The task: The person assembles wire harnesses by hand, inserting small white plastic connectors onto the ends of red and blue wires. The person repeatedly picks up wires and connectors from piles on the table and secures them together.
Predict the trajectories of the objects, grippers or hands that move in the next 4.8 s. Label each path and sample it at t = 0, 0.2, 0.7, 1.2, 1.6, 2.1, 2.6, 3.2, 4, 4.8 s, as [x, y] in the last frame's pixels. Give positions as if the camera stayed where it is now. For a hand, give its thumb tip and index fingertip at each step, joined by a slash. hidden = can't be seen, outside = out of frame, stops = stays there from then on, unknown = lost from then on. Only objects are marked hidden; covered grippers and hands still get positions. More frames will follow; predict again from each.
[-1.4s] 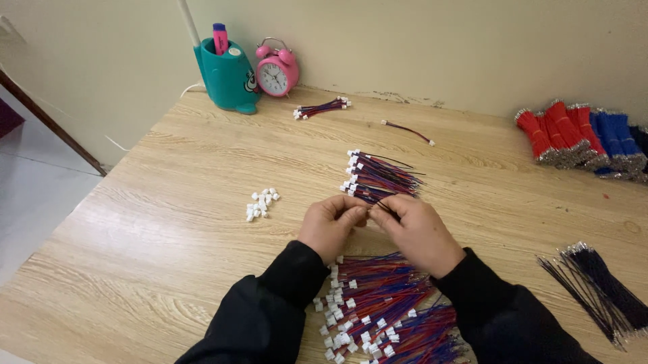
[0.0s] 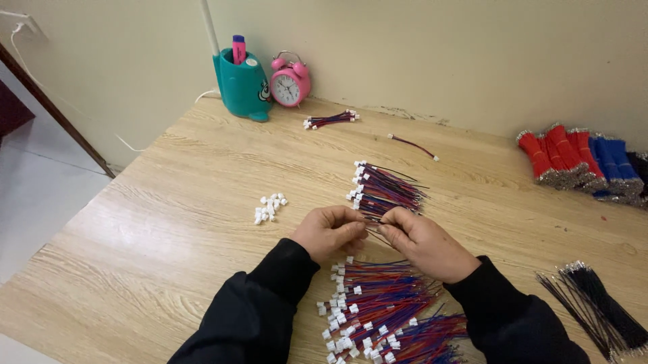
red and blue wire harness with white connector: [377, 232] [377, 230] [379, 226] [379, 224] [379, 226] [381, 224] [383, 221] [384, 226] [384, 213] [384, 213]
red and blue wire harness with white connector: hidden hidden hidden hidden hidden hidden hidden [382, 255] [379, 234] [379, 229]
small bunch of black wires: [383, 223] [381, 221] [385, 221] [398, 224] [396, 227] [394, 226] [395, 224] [376, 234] [392, 221] [396, 224]
left hand: [364, 229]/[366, 223] [372, 228]/[373, 222] [372, 227]/[370, 226] [362, 222]/[367, 221] [362, 220]/[367, 221] [364, 219]/[368, 220] [369, 220]/[371, 218] [353, 217]/[359, 205] [361, 221]/[363, 216] [362, 219]/[368, 217]
right hand: [384, 227]/[379, 232] [385, 226]/[381, 229] [380, 223]/[377, 225] [383, 226]/[387, 227] [381, 228]/[386, 226] [380, 229]/[383, 230] [378, 225]/[376, 227] [375, 260]/[381, 256] [383, 220]/[378, 224] [383, 225]/[382, 226]

